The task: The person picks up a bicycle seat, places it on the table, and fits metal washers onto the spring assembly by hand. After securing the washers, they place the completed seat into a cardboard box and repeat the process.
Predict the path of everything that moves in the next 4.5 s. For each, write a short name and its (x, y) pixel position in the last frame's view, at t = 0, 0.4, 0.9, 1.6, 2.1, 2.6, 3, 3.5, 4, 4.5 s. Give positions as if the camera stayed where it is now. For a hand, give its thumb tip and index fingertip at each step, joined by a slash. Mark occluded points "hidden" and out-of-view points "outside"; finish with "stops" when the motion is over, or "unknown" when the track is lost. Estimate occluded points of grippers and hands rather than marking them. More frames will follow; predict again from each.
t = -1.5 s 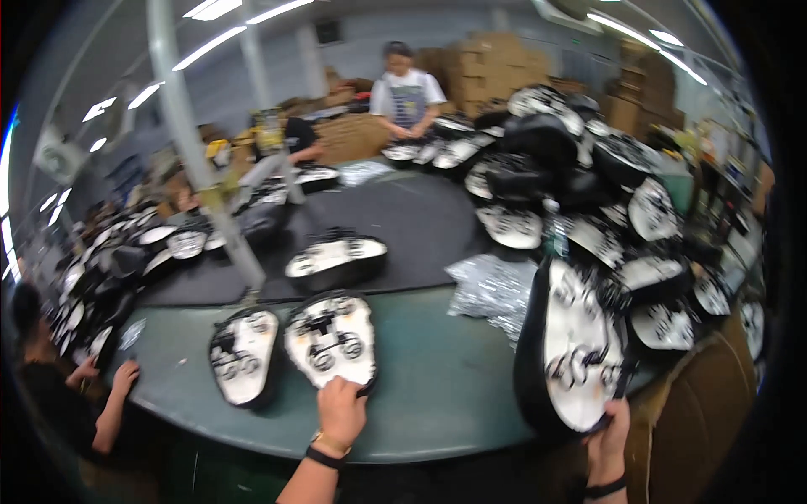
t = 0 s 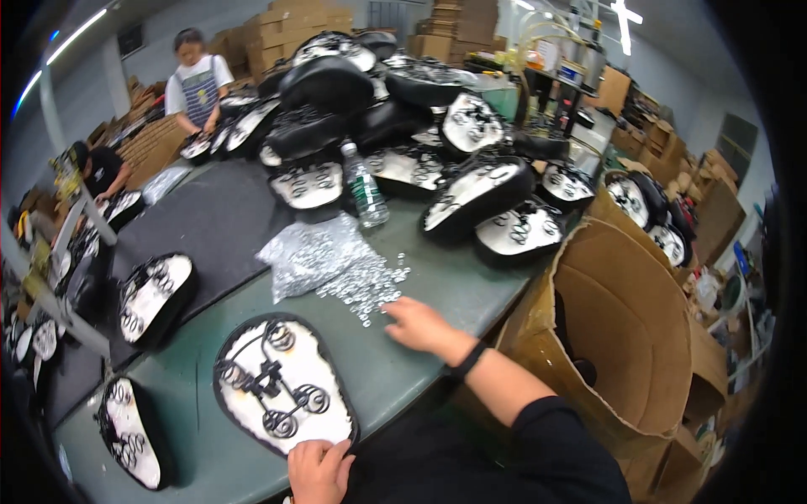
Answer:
black bicycle seat with white underside and springs: (285, 386) (285, 385) (273, 372) (273, 376) (276, 375) (280, 375) (270, 378) (243, 376) stops
small silver flanged nut: hidden (376, 332) (398, 355) (403, 347) (334, 375) (329, 378) hidden hidden hidden hidden
left hand: (351, 458)/(346, 444) (340, 458)/(332, 446) (335, 442)/(330, 424) (349, 440)/(344, 422) (367, 416)/(313, 381) (367, 418)/(317, 382) (354, 423)/(304, 385) (291, 445)/(263, 402) (308, 429)/(263, 403) (298, 426)/(263, 401)
right hand: (387, 326)/(382, 310) (384, 343)/(383, 339) (402, 359)/(399, 352) (408, 348)/(408, 345) (344, 377)/(339, 370) (337, 378)/(332, 370) (316, 383)/(316, 373) (323, 416)/(302, 387) (300, 425)/(279, 400) (302, 421)/(281, 401)

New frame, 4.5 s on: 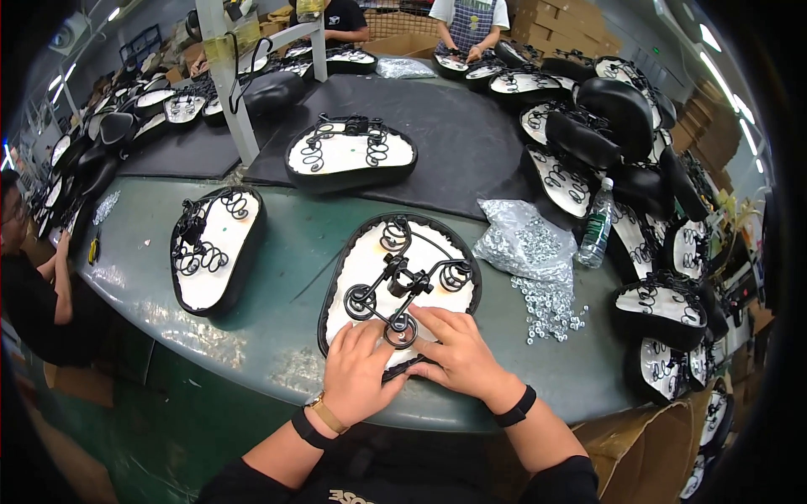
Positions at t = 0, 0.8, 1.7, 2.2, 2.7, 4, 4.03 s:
black bicycle seat with white underside and springs: (398, 292) (394, 291) (436, 320) stops
small silver flanged nut: hidden (546, 322) (478, 402) (433, 413) (411, 398) (406, 356) (407, 356)
left hand: (404, 374)/(402, 331) (393, 367)/(391, 324) (455, 419)/(451, 411) (428, 422)/(431, 414) (400, 404)/(406, 398) (396, 360)/(394, 353) (396, 361)/(394, 351)
right hand: (412, 373)/(412, 342) (545, 329)/(551, 309) (483, 404)/(484, 396) (437, 415)/(437, 404) (417, 403)/(419, 397) (418, 377)/(412, 353) (418, 378)/(412, 353)

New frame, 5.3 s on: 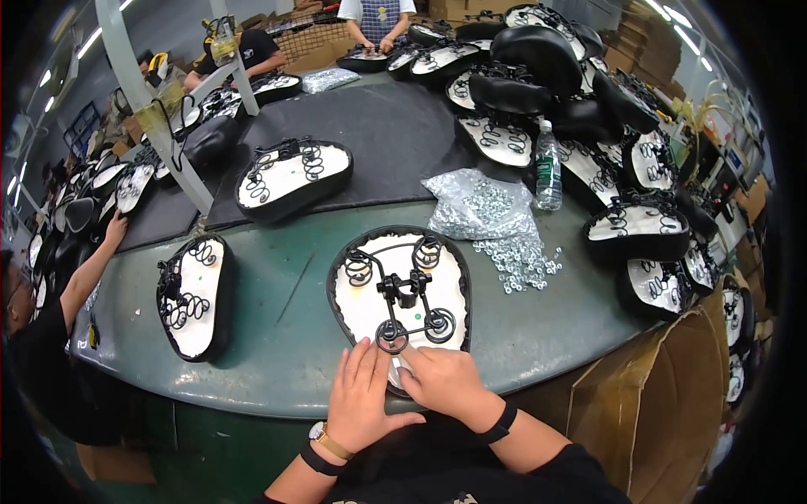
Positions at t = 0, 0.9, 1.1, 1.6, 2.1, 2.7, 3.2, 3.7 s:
black bicycle seat with white underside and springs: (400, 305) (407, 305) (397, 306) (394, 324) (397, 333) (426, 313) (431, 311) (407, 315)
small silver flanged nut: hidden hidden hidden (503, 286) (505, 308) (509, 351) (505, 384) (453, 357)
left hand: (422, 415)/(383, 348) (383, 395)/(377, 346) (327, 340)/(336, 318) (402, 389)/(388, 375) (333, 408)/(317, 391) (448, 399)/(439, 389) (448, 396)/(439, 368) (406, 405)/(408, 365)
right hand: (404, 368)/(398, 347) (413, 371)/(405, 358) (461, 353)/(455, 342) (507, 319)/(505, 290) (503, 316)/(506, 304) (512, 355)/(515, 354) (503, 389)/(505, 381) (459, 358)/(459, 351)

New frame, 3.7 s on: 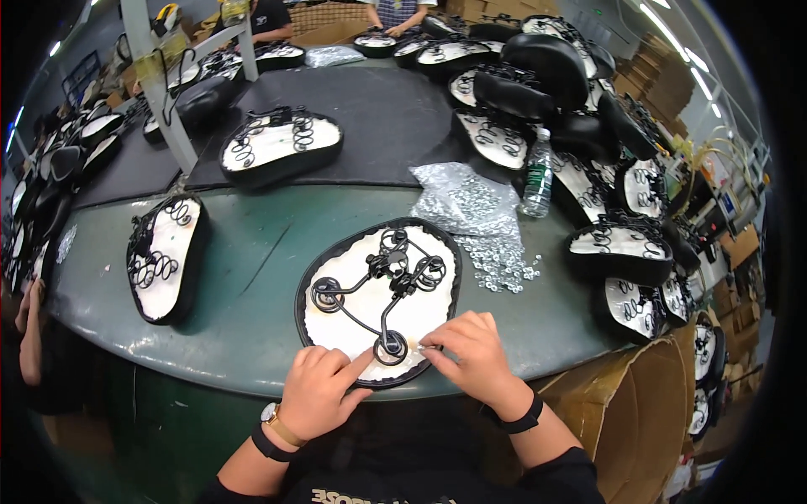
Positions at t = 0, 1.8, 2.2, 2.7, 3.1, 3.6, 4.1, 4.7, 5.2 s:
black bicycle seat with white underside and springs: (380, 300) (364, 280) (362, 280) (364, 279) (363, 280) (366, 277) (377, 290) (396, 306) (404, 300)
small silver flanged nut: (421, 349) (358, 328) hidden hidden hidden hidden hidden hidden hidden
small silver flanged nut: hidden hidden hidden hidden hidden hidden hidden (493, 323) (403, 386)
left hand: (368, 393)/(374, 352) (349, 364)/(351, 329) (358, 369)/(350, 327) (354, 364)/(350, 330) (358, 364)/(350, 317) (353, 362)/(347, 321) (350, 382)/(341, 371) (353, 391)/(363, 380) (390, 400)/(393, 384)
right hand: (427, 351)/(428, 344) (371, 364)/(367, 325) (368, 368)/(367, 333) (368, 368)/(369, 332) (370, 370)/(366, 339) (371, 357)/(366, 335) (502, 299)/(497, 274) (494, 328)/(499, 323) (411, 389)/(413, 379)

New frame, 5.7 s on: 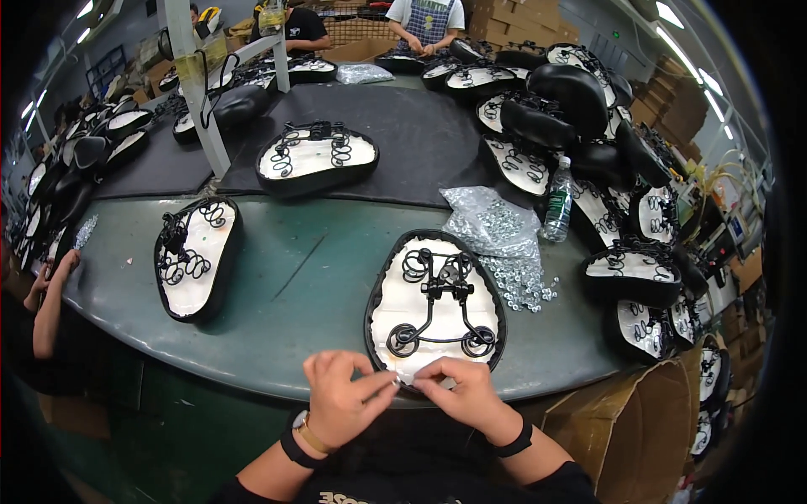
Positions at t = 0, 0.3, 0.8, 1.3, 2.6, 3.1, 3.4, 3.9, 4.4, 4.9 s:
small silver flanged nut: (405, 379) (397, 353) (400, 343) hidden hidden hidden hidden hidden hidden hidden
left hand: (389, 388)/(392, 377) (382, 358)/(382, 349) (392, 349)/(387, 338) (395, 345)/(393, 336) (414, 379)/(403, 341) (408, 373)/(401, 335) (398, 368)/(397, 340) (395, 369)/(393, 342) (392, 367)/(397, 330) (398, 376)/(392, 334)
right hand: (414, 385)/(418, 374) (419, 359)/(413, 351) (421, 361)/(413, 350) (419, 362)/(415, 351) (421, 365)/(413, 348) (416, 362)/(410, 347) (414, 362)/(406, 347) stops

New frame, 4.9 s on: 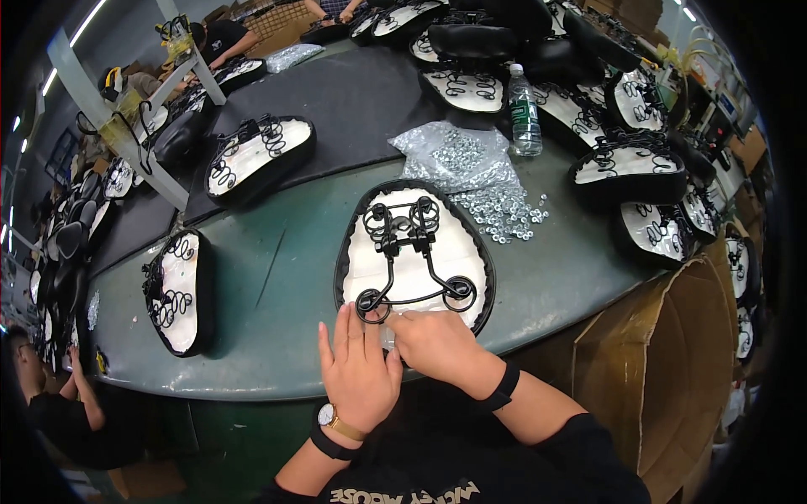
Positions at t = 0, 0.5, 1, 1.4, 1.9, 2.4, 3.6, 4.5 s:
left hand: (391, 351)/(370, 309) (385, 345)/(374, 308) (381, 341)/(375, 307) (388, 338)/(379, 305) (385, 332)/(375, 311) (382, 331)/(378, 308) (379, 338)/(370, 309) (383, 344)/(371, 311)

